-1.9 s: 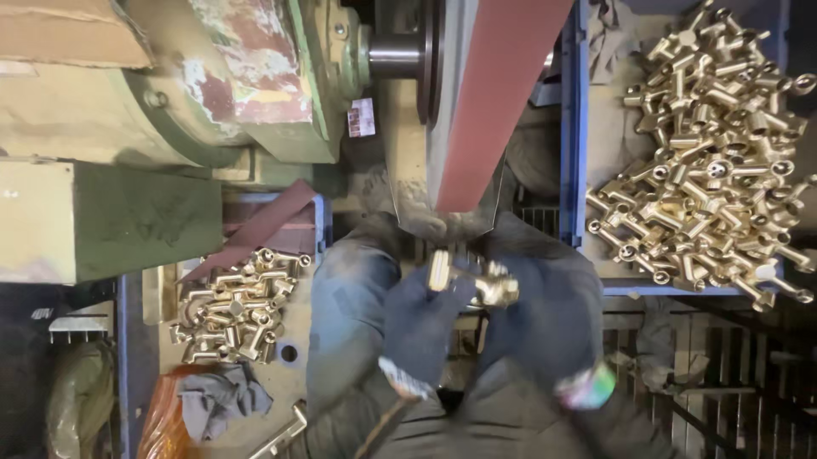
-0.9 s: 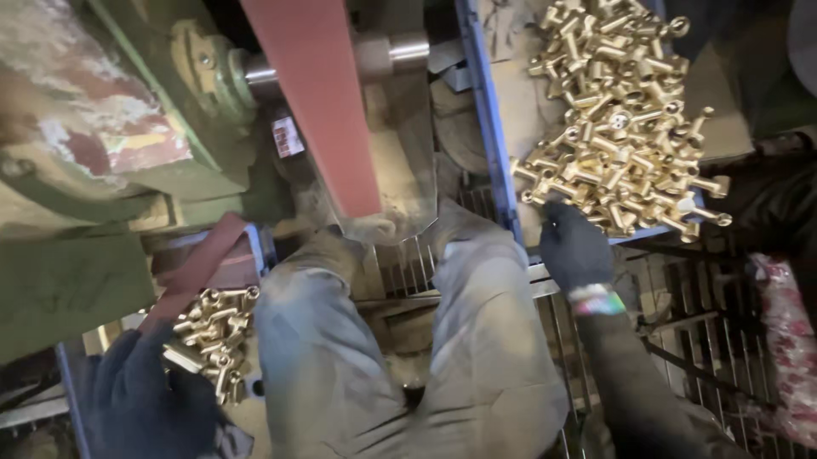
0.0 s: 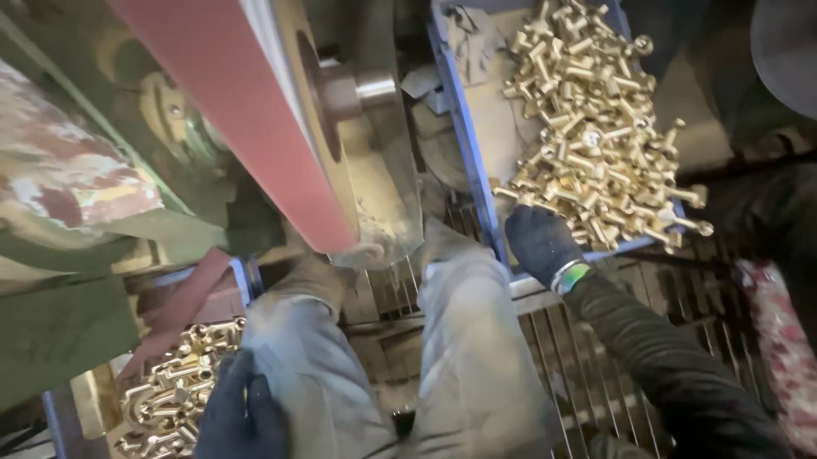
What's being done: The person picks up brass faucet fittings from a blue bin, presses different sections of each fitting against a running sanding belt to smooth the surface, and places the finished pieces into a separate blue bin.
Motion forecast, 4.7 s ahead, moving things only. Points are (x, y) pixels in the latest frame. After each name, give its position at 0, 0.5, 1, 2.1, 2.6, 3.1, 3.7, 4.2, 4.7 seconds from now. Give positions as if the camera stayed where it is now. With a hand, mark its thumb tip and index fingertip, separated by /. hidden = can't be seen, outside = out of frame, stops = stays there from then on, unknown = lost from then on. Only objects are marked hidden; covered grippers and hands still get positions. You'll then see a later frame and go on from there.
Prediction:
brass faucet fitting: hidden (668, 302) (378, 438) (353, 265) (354, 310) (349, 273) (383, 303) (381, 252) (351, 305)
left hand: (257, 377)/(244, 349) (365, 407)/(368, 380) (350, 423)/(362, 387) (338, 259)/(350, 253) (334, 275)/(336, 263) (336, 261)/(347, 257) (356, 304)/(363, 289) (361, 263)/(364, 251) (329, 288)/(331, 267)
right hand: (519, 236)/(521, 229) (621, 308)/(643, 290) (373, 439)/(367, 398) (340, 288)/(330, 277) (334, 327)/(320, 294) (336, 298)/(324, 287) (396, 315)/(385, 277) (371, 263)/(349, 232) (346, 333)/(337, 291)

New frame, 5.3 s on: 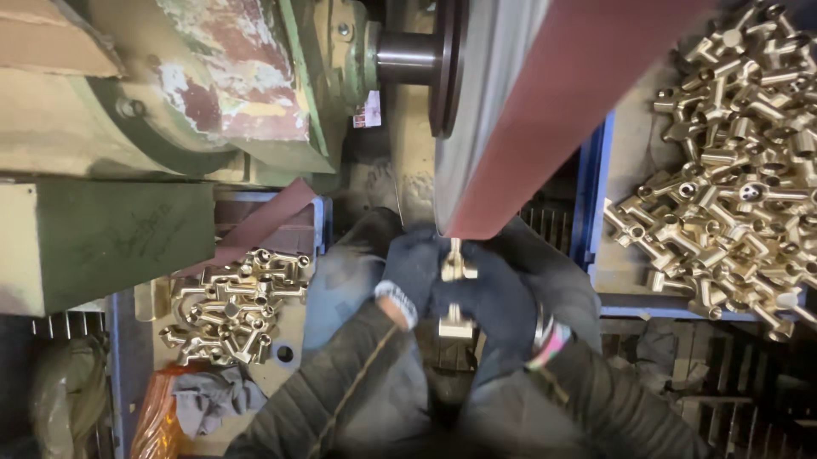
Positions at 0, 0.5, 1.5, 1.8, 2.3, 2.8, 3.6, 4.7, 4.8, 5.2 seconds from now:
brass faucet fitting: (456, 269) (447, 290) (508, 289) (504, 238) (498, 376) (466, 339) (456, 281) (463, 349) (467, 371) (496, 270)
left hand: (445, 240)/(457, 240) (436, 248)/(446, 244) (473, 292)/(477, 278) (468, 236)/(471, 230) (435, 401)/(440, 361) (455, 324)/(464, 300) (443, 250)/(455, 247) (451, 320)/(461, 296) (462, 358)/(469, 322) (467, 269)/(475, 257)
right hand: (438, 292)/(430, 259) (429, 317)/(422, 265) (506, 307)/(508, 260) (502, 250)/(502, 225) (535, 379)/(510, 328) (445, 354)/(445, 333) (436, 299)/(429, 276) (439, 358)/(444, 300) (438, 379)/(457, 318) (498, 278)/(501, 241)

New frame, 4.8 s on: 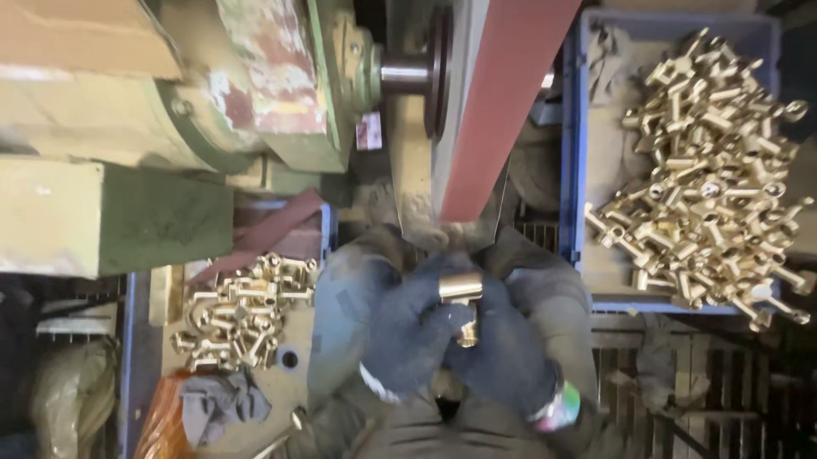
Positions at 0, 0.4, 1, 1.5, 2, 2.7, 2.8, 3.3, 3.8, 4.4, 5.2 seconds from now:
brass faucet fitting: (466, 325) (490, 252) (472, 297) (454, 287) (455, 281) (444, 249) (445, 250) (488, 292) (490, 231) (261, 294) hidden
left hand: (460, 310)/(465, 281) (464, 249)/(471, 241) (469, 297)/(462, 279) (441, 249)/(451, 243) (445, 250)/(454, 244) (429, 231)/(441, 230) (433, 233)/(446, 228) (462, 283)/(468, 274) (460, 231)/(465, 224) (258, 306)/(257, 283) (452, 361)/(451, 324)
right hand: (440, 338)/(456, 280) (492, 261)/(493, 228) (490, 311)/(486, 271) (432, 301)/(431, 246) (440, 286)/(435, 248) (431, 257)/(425, 254) (429, 269)/(424, 248) (490, 299)/(495, 256) (490, 244)/(490, 219) (599, 246)/(610, 217) (687, 356)/(679, 351)

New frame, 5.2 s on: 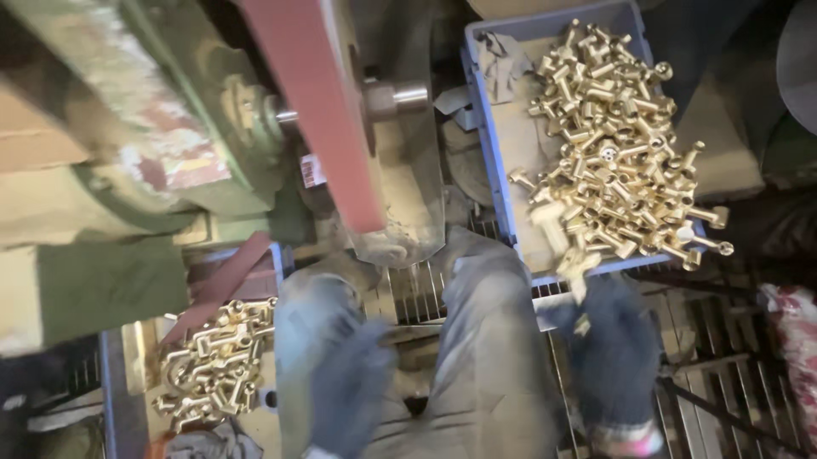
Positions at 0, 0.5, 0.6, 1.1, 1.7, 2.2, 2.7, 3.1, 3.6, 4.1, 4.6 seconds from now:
brass faucet fitting: (573, 264) (396, 393) (392, 376) (382, 282) (387, 285) (377, 256) (384, 320) (410, 248) (404, 257) (375, 289) (377, 251)
left hand: (380, 352)/(376, 319) (366, 387)/(374, 354) (366, 360)/(372, 331) (370, 249)/(377, 247) (370, 262)/(378, 256) (366, 248)/(377, 248) (372, 304)/(379, 284) (387, 255)/(392, 248) (391, 265)/(386, 256) (361, 254)/(366, 248) (367, 243)/(378, 243)
right hand: (583, 300)/(579, 297) (398, 417)/(386, 377) (395, 395)/(380, 369) (368, 298)/(359, 266) (367, 308)/(356, 271) (362, 271)/(354, 261) (374, 338)/(374, 291) (412, 254)/(404, 232) (404, 271)/(398, 239) (357, 304)/(347, 271) (362, 268)/(355, 259)

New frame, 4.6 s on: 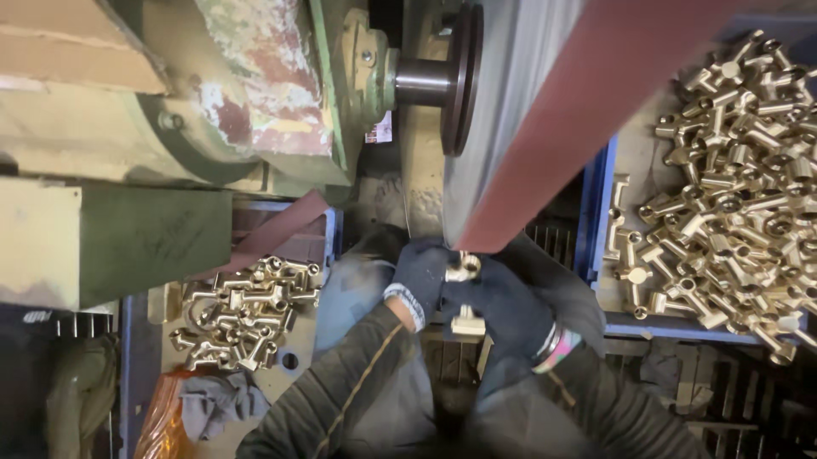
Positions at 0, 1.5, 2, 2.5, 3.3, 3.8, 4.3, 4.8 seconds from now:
brass faucet fitting: (465, 270) (508, 322) (507, 269) (454, 436) (460, 313) (465, 328) (455, 299) (470, 354)
left hand: (450, 253)/(461, 255) (481, 316)/(486, 305) (476, 277)/(484, 265) (421, 399)/(439, 373) (452, 270)/(454, 271) (456, 283)/(466, 281) (444, 262)/(454, 264) (457, 320)/(465, 297)
right hand: (450, 292)/(440, 275) (513, 337)/(520, 288) (513, 281)/(507, 250) outside/(432, 397) (445, 331)/(435, 286) (448, 332)/(441, 296) (439, 318)/(429, 285) (443, 369)/(444, 319)

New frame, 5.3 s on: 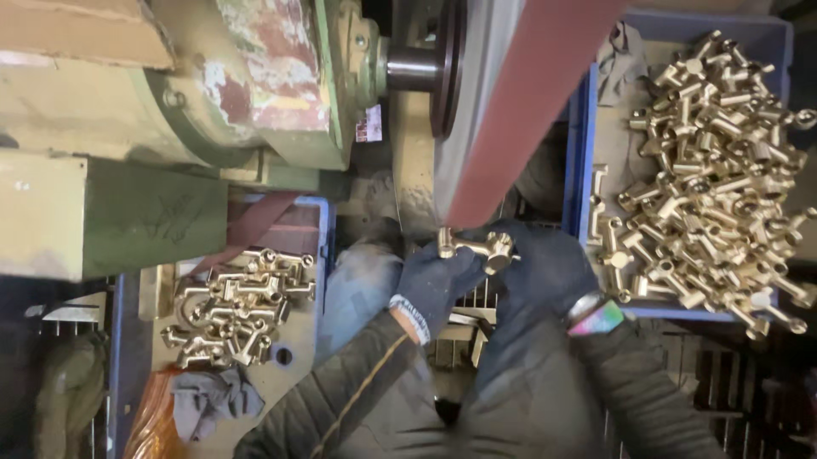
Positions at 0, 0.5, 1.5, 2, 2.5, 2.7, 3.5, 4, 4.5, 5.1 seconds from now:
brass faucet fitting: (497, 251) (490, 280) (452, 270) (444, 281) (453, 295) (468, 340) (496, 235) outside outside outside
left hand: (467, 255)/(474, 251) (466, 287)/(465, 275) (440, 247)/(450, 246) (435, 242)/(444, 240) (444, 255)/(450, 257) (451, 319)/(454, 307) (477, 251)/(482, 244) outside/(435, 425) outside outside
right hand: (499, 265)/(499, 234) (486, 306)/(484, 249) (439, 289)/(425, 260) (424, 300)/(415, 256) (440, 302)/(435, 260) (455, 356)/(461, 294) (498, 248)/(493, 221) (603, 346)/(612, 299) unknown

